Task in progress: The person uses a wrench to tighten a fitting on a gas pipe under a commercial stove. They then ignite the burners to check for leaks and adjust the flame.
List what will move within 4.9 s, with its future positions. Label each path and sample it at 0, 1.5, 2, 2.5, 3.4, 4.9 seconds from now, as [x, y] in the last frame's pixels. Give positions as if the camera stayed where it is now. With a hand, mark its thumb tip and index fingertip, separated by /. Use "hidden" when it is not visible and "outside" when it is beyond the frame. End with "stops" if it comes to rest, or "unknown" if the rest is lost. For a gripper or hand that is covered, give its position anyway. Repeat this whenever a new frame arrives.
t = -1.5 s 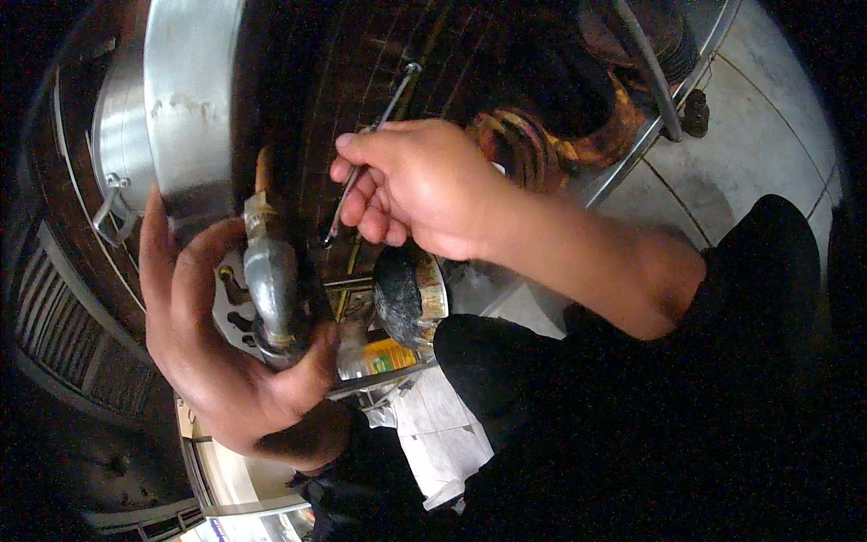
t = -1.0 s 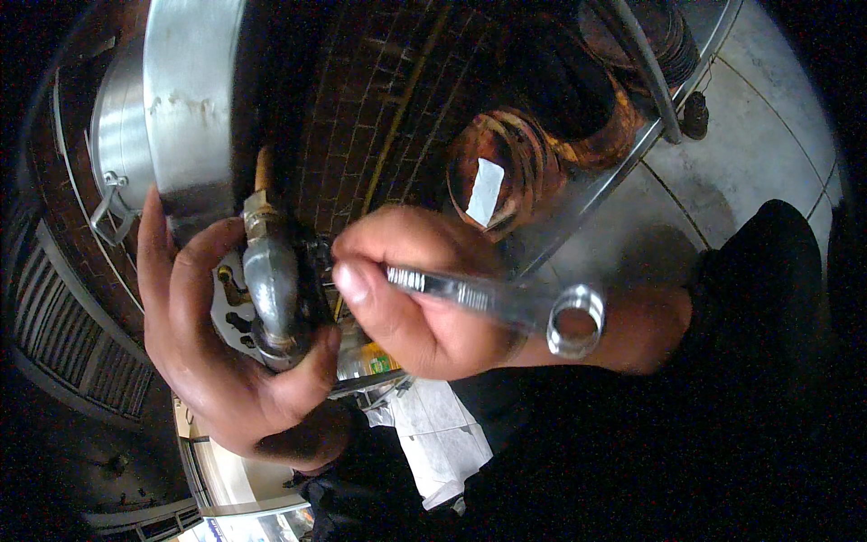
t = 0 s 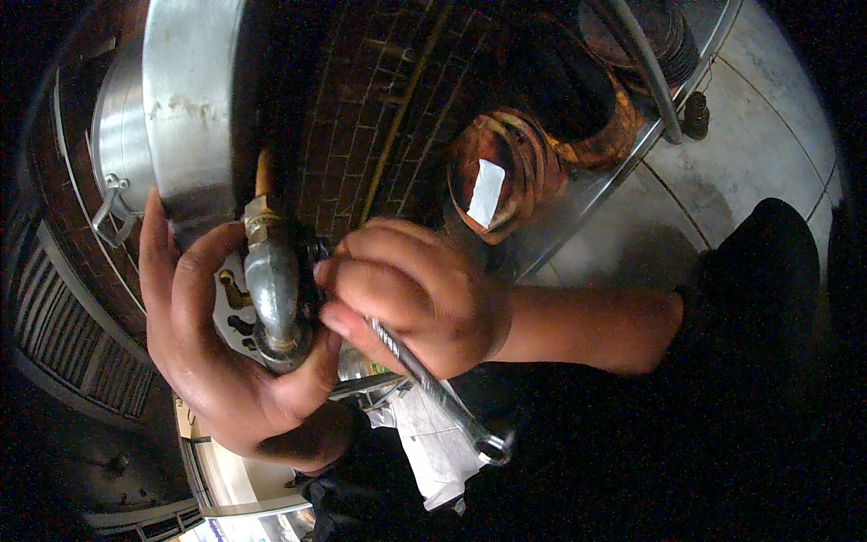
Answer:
silver combination wrench: [404, 355] [438, 232] [412, 181] [453, 322] [414, 114] [399, 129]
right hand: [332, 305]/[337, 281] [310, 219]/[324, 221] [381, 190]/[395, 187] [378, 291]/[378, 277] [353, 116]/[366, 156] [323, 153]/[345, 190]

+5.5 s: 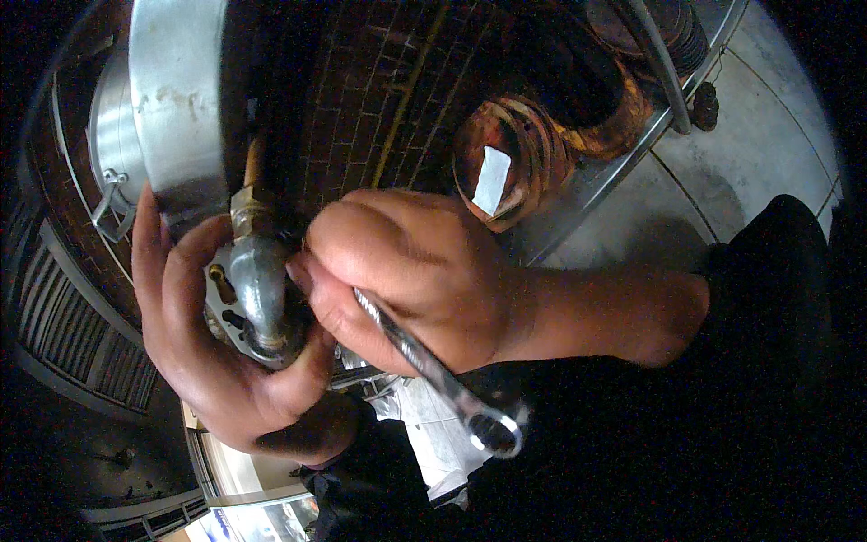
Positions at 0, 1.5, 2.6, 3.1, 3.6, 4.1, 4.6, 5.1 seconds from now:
silver combination wrench: [400, 339] [468, 150] [408, 184] [301, 247] [302, 283] [292, 288] [377, 223] [313, 284]
left hand: [325, 325]/[200, 211] [374, 434]/[261, 378] [385, 197]/[403, 191] [297, 255]/[303, 237] [287, 286]/[298, 264] [328, 296]/[352, 294] [346, 222]/[391, 218] [282, 284]/[306, 272]
right hand: [323, 301]/[340, 276] [391, 169]/[426, 168] [467, 187]/[478, 172] [664, 144]/[671, 137] [687, 144]/[693, 138] [709, 140]/[710, 132] [693, 149]/[698, 144] [685, 149]/[692, 147]

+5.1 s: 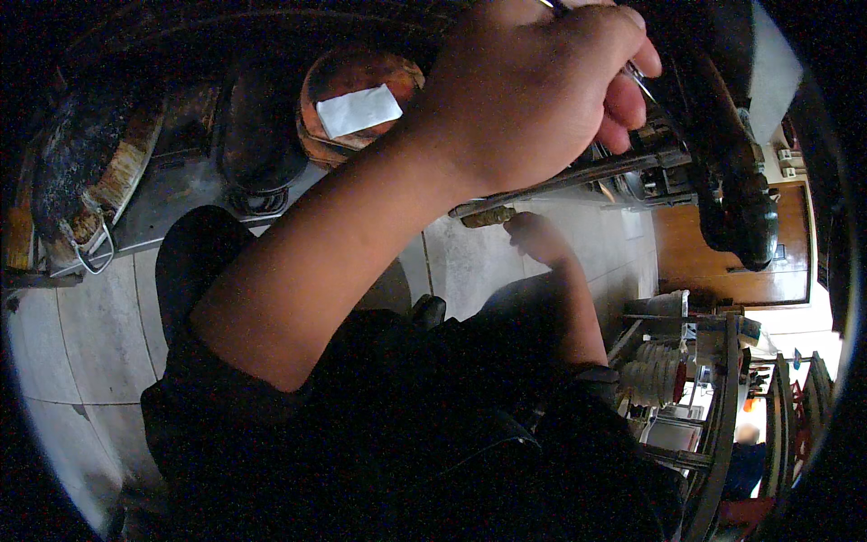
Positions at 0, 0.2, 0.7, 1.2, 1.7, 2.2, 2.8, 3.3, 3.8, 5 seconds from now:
silver combination wrench: [631, 70] [639, 76] [602, 264] [534, 18] [656, 93] [603, 300] [667, 110] [630, 325] [584, 30] [491, 95]
left hand: outside/[643, 67] outside/[652, 76] [640, 243]/[649, 229] [636, 30]/[657, 97] [657, 30]/[675, 92] [648, 243]/[649, 232] [639, 33]/[663, 91] [655, 267]/[663, 254] [662, 93]/[659, 131] [543, 107]/[531, 109]
right hand: [511, 228]/[508, 229] [512, 230]/[509, 231] [516, 240]/[514, 234] [510, 234]/[508, 234] [507, 229]/[508, 233] [509, 236]/[506, 235] [504, 228]/[510, 235] [507, 234]/[507, 231] [509, 237]/[508, 239] [536, 239]/[531, 234]

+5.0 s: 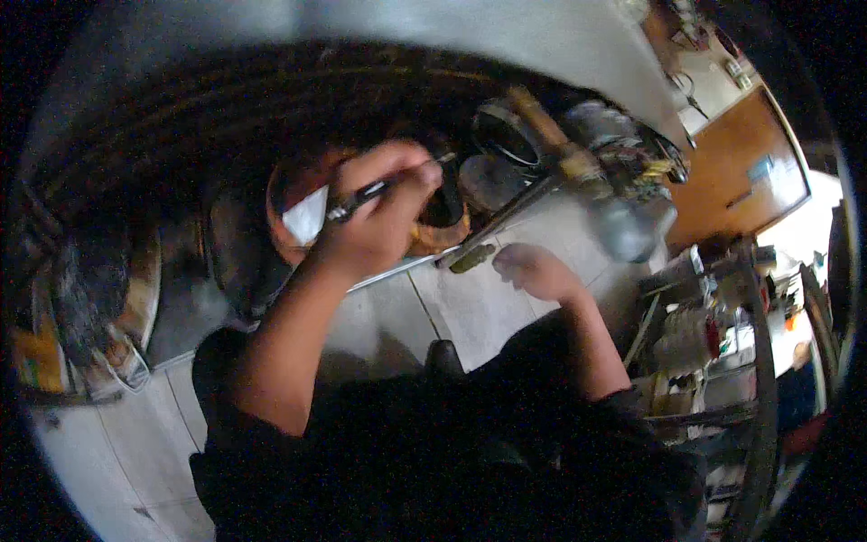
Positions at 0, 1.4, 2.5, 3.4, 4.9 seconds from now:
left hand: [427, 178]/[420, 182] [293, 310]/[285, 313] [360, 293]/[331, 281] [376, 288]/[358, 289] [358, 286]/[341, 295]
right hand: [500, 271]/[496, 268] [532, 230]/[533, 226] [690, 105]/[688, 113] [560, 252]/[558, 246] [551, 254]/[546, 247]

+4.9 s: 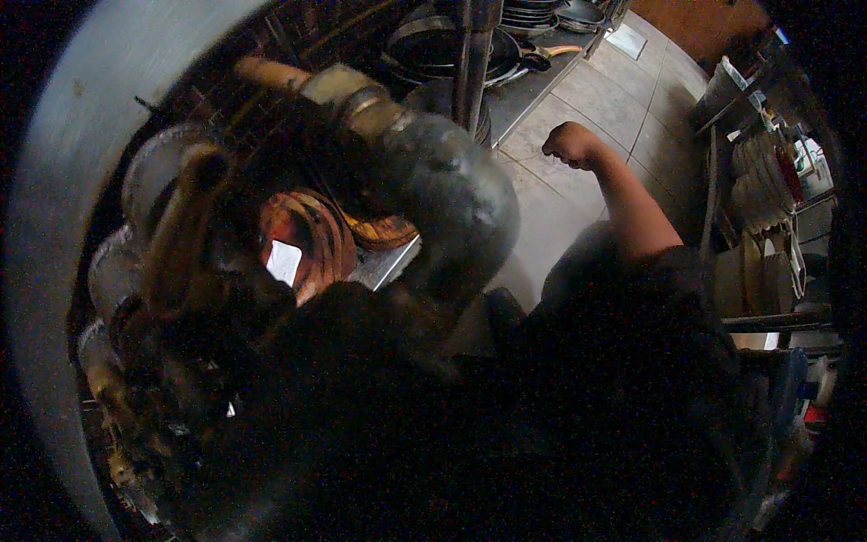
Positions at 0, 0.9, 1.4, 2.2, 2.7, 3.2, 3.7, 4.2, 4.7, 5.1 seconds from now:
silver combination wrench: hidden hidden hidden hidden [336, 322] [330, 332] [300, 374] [256, 440] [203, 533] hidden
left hand: [347, 331]/[340, 344] [347, 332]/[339, 346] [350, 330]/[342, 345] [351, 330]/[339, 344] [349, 325]/[337, 338] [347, 329]/[334, 341] [344, 340]/[341, 350] [327, 349]/[327, 337] [198, 518]/[203, 480] unknown
right hand: [557, 160]/[548, 154] [523, 173]/[515, 171] [520, 169]/[520, 167] [526, 150]/[532, 149] [533, 144]/[541, 146] [549, 150]/[557, 150] unknown

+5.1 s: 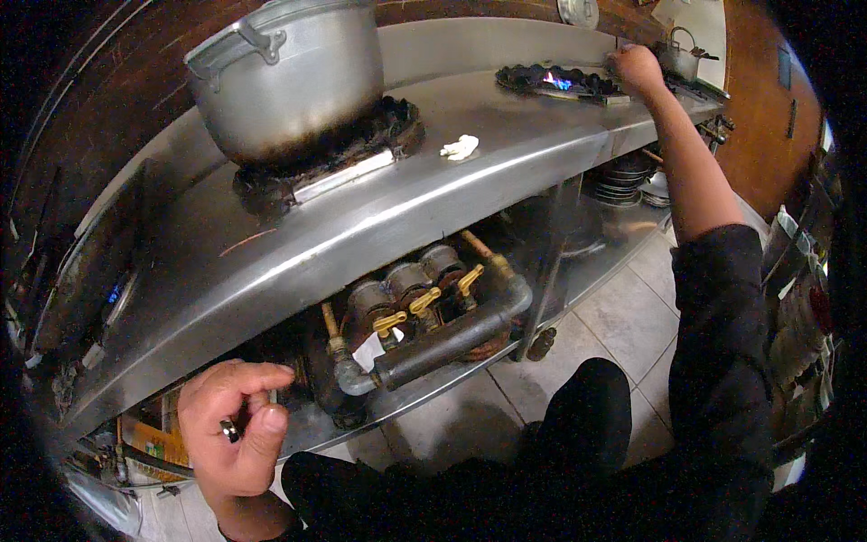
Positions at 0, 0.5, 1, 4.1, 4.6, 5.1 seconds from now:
silver combination wrench: [236, 425] [170, 431] [195, 407] hidden hidden hidden
left hand: [285, 409]/[275, 377] [205, 420]/[195, 400] [249, 393]/[231, 367] unknown
right hand: [613, 61]/[618, 61] [609, 82]/[611, 82] [636, 80]/[636, 78] [573, 319]/[575, 322] [578, 315]/[579, 316] [589, 303]/[593, 299]

